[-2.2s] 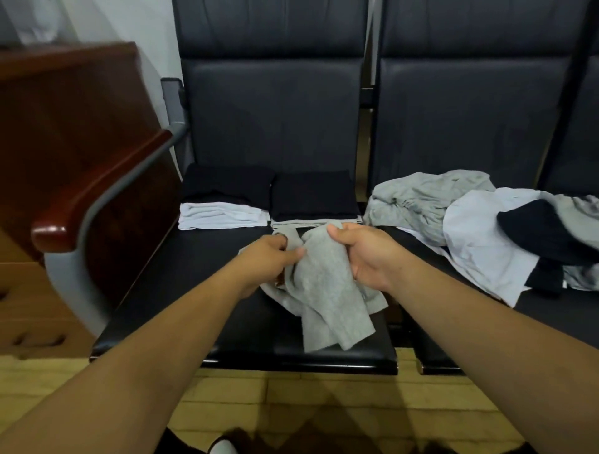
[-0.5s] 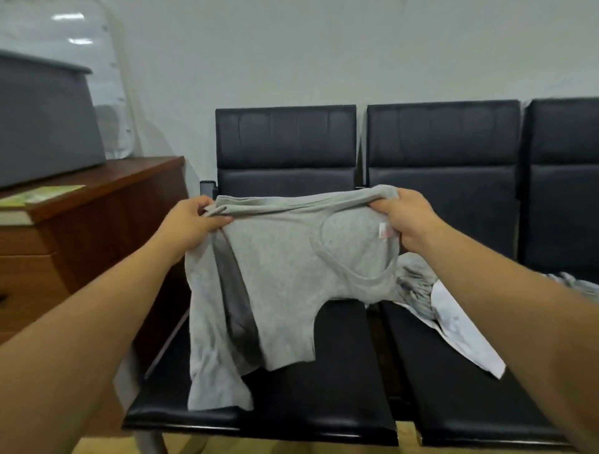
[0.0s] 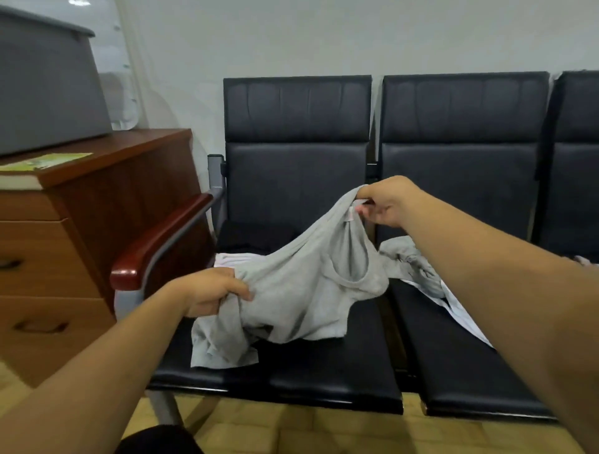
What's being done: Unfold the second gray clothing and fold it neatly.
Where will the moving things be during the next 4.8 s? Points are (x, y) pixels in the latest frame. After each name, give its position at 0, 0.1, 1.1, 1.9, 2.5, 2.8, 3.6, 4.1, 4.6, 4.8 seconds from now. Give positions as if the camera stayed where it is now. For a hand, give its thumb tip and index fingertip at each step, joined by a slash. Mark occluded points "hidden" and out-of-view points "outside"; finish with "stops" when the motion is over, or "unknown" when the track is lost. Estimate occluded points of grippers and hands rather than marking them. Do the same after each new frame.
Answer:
gray long-sleeve shirt: (290, 286) (286, 306) (286, 300) (318, 238) (323, 267) (321, 267) (304, 201) (295, 223) (292, 325) (290, 342)
left hand: (253, 300)/(263, 291) (255, 313)/(267, 299) (247, 288)/(259, 283) (209, 120)/(217, 123) (206, 164)/(213, 163) (215, 171)/(225, 177) (196, 108)/(194, 109) (184, 205)/(173, 214) (190, 317)/(183, 320) (198, 325)/(193, 330)
right hand: (357, 200)/(358, 199) (334, 226)/(336, 226) (370, 262)/(360, 262) (430, 149)/(423, 153) (455, 160)/(436, 161) (448, 138)/(429, 186) (428, 119)/(423, 118) (411, 202)/(404, 201) (395, 306)/(394, 304) (392, 314)/(390, 313)

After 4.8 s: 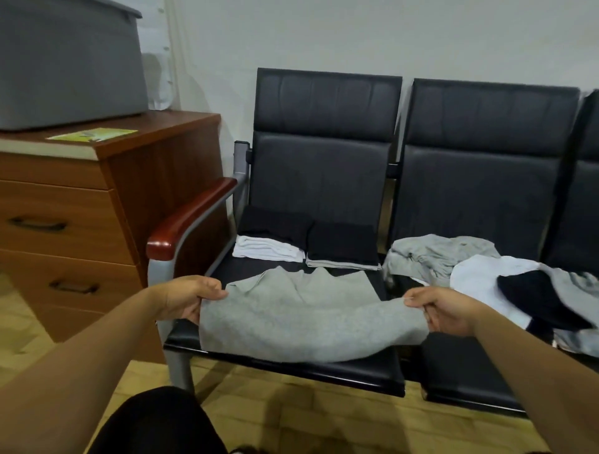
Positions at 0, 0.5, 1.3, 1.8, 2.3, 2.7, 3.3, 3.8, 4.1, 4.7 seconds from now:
gray long-sleeve shirt: (309, 320) (308, 324) (305, 299) (305, 301) (300, 298) (292, 303) (333, 321) (334, 317) (336, 317) (348, 279)
left hand: (228, 296)/(223, 300) (256, 294)/(256, 298) (233, 255)/(233, 260) (237, 256)/(228, 256) (254, 289)/(236, 283) (245, 272)/(232, 262) (365, 274)/(360, 279) (321, 290)/(300, 290) (325, 305)/(304, 305) (337, 253)/(346, 252)
right hand: (404, 305)/(403, 304) (368, 293)/(359, 294) (375, 264)/(369, 263) (373, 271)/(372, 278) (323, 304)/(321, 290) (312, 321)/(307, 301) (382, 275)/(348, 299) (354, 316)/(362, 316) (360, 344)/(358, 333) (383, 253)/(358, 277)

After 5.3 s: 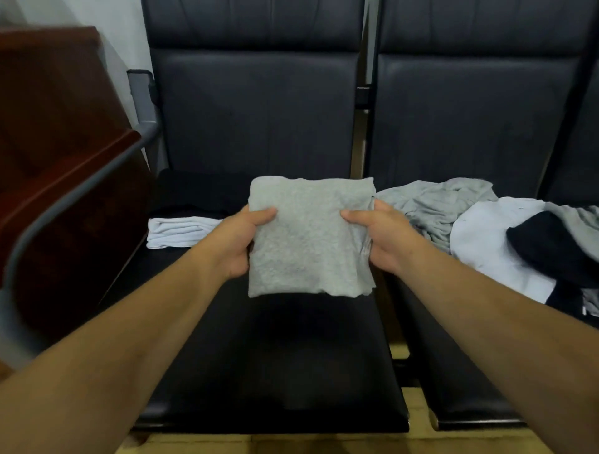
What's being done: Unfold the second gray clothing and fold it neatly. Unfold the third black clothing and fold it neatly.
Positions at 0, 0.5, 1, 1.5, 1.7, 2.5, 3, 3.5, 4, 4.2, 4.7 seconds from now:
gray long-sleeve shirt: (311, 237) (300, 199) (306, 199) (326, 206) stops
black shirt: (550, 249) (550, 249) (550, 249) (550, 249) (551, 247) (574, 225) (504, 217) (484, 215) (489, 168) (502, 147) (409, 232)
gray long-sleeve shirt: (580, 225) (580, 225) (580, 225) (580, 225) (580, 225) (580, 225) (580, 225) (580, 225) outside outside outside
left hand: (279, 209)/(279, 200) (286, 182)/(258, 184) (290, 217)/(273, 199) (470, 240)/(464, 245) (522, 251)/(513, 255) (555, 191)/(581, 190) (530, 161)/(482, 154) (570, 142)/(557, 167) (482, 61)/(468, 89) (446, 73)/(446, 86) (338, 93)/(332, 109)
right hand: (338, 211)/(338, 196) (319, 192)/(331, 187) (355, 218)/(356, 206) (568, 257)/(570, 251) (565, 272)/(588, 268) (581, 260)/outside (580, 204)/(552, 199) (517, 264)/(528, 230) outside outside (536, 104)/(539, 120)

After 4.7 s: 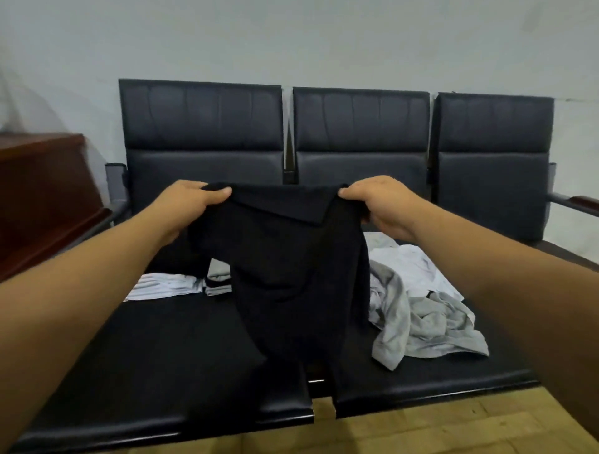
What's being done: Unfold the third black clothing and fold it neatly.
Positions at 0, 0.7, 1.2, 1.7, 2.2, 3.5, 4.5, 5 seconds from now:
black shirt: (292, 267) (243, 330) (227, 315) (214, 276) (203, 328) (207, 326) (216, 242) (205, 276)
left hand: (234, 192)/(233, 199) (210, 271)/(216, 280) (148, 218)/(166, 213) (91, 167)/(109, 158) (105, 276)/(116, 274) (119, 283)/(124, 278) outside/(11, 115) (22, 169)/(28, 151)
right hand: (337, 194)/(337, 202) (256, 235)/(257, 258) (264, 286)/(276, 292) (287, 210)/(293, 214) (284, 262)/(283, 264) (266, 273)/(262, 280) (325, 132)/(321, 141) (319, 192)/(313, 181)

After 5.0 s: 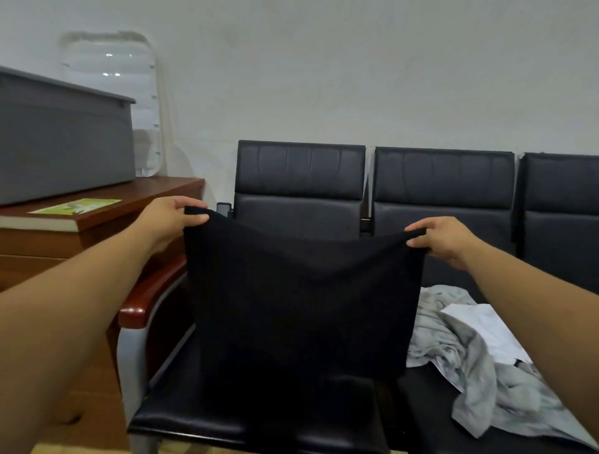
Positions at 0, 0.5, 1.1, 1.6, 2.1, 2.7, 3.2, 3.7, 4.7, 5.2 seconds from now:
black shirt: (304, 309) (294, 305) (293, 274) (281, 384) (284, 362) (283, 368) (279, 367) (273, 366) (319, 366) (319, 338)
left hand: (207, 217)/(210, 205) (197, 227)/(194, 226) (180, 219)/(180, 216) (169, 360)/(172, 363) (193, 322)/(191, 323) (207, 335)/(201, 331) (224, 361)/(203, 351) (228, 329)/(222, 323) (282, 344)/(273, 348) (310, 314)/(318, 319)
right hand: (409, 248)/(404, 238) (396, 257)/(394, 259) (407, 242)/(404, 236) (401, 356)/(390, 352) (378, 334)/(376, 331) (372, 345)/(377, 343) (292, 381)/(297, 358) (270, 382)/(273, 360) (347, 362)/(349, 358) (346, 340)/(344, 353)

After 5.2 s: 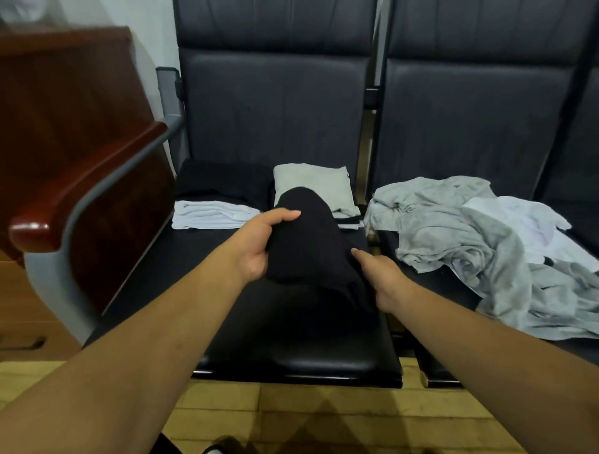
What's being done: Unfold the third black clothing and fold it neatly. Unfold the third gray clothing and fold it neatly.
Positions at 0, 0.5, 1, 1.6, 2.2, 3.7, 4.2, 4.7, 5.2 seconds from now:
black shirt: (314, 248) (278, 201) (224, 169) (227, 177) stops
gray long-sleeve shirt: (491, 262) (491, 262) (491, 262) (491, 262) (491, 262) (413, 279) (351, 317) (284, 286) (275, 299)
left hand: (302, 220)/(313, 225) (245, 181)/(262, 182) (191, 154)/(185, 150) (217, 172)/(211, 174) (430, 221)/(421, 227) (401, 218)/(402, 238) (334, 266)/(340, 256) (256, 253)/(248, 267) (260, 282)/(237, 256)
right hand: (348, 248)/(344, 262) (311, 191)/(303, 194) (246, 162)/(271, 149) (297, 177)/(301, 168) (512, 221)/(530, 220) (462, 227)/(424, 219) (375, 268)/(377, 248) (349, 223)/(345, 216) (299, 276)/(319, 282)

